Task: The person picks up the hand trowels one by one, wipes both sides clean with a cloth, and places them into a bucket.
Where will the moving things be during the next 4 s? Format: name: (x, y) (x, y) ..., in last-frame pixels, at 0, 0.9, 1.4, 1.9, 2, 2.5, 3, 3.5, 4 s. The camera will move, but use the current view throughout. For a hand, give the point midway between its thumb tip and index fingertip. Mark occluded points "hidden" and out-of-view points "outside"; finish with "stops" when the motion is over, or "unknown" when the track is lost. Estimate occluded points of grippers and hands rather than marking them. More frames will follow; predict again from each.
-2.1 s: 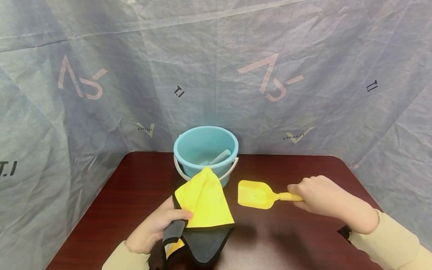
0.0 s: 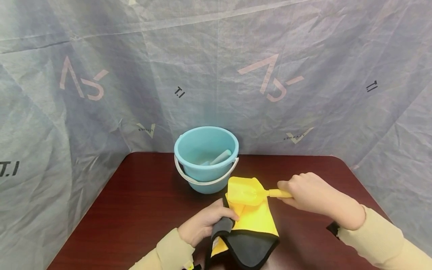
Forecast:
yellow plastic hand trowel: (256, 192) (257, 190) (262, 189) (263, 191) (262, 191) (263, 196) (267, 194) (267, 189) (262, 188)
yellow and dark gray cloth: (248, 224) (248, 219) (237, 215) (227, 215) (225, 215) (213, 216) (200, 217) (205, 222) (221, 227)
left hand: (244, 212) (242, 207) (232, 203) (223, 204) (221, 204) (209, 206) (195, 208) (201, 213) (217, 217)
right hand: (288, 197) (290, 194) (295, 195) (297, 196) (297, 196) (298, 199) (303, 197) (305, 194) (299, 192)

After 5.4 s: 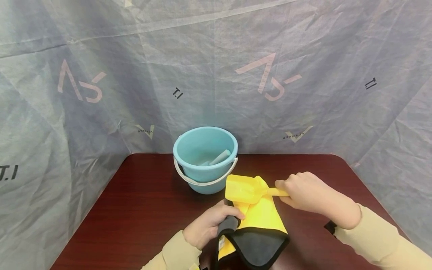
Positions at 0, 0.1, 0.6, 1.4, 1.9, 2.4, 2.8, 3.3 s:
yellow plastic hand trowel: (254, 191) (253, 191) (252, 193) (258, 195) (260, 194) (261, 195) (266, 198) hidden
yellow and dark gray cloth: (254, 224) (254, 224) (249, 224) (236, 222) (226, 219) (215, 219) (202, 219) hidden
left hand: (249, 210) (248, 211) (244, 209) (233, 208) (222, 207) (212, 208) (197, 209) unknown
right hand: (287, 195) (286, 195) (285, 197) (292, 198) (294, 199) (297, 200) (300, 203) unknown

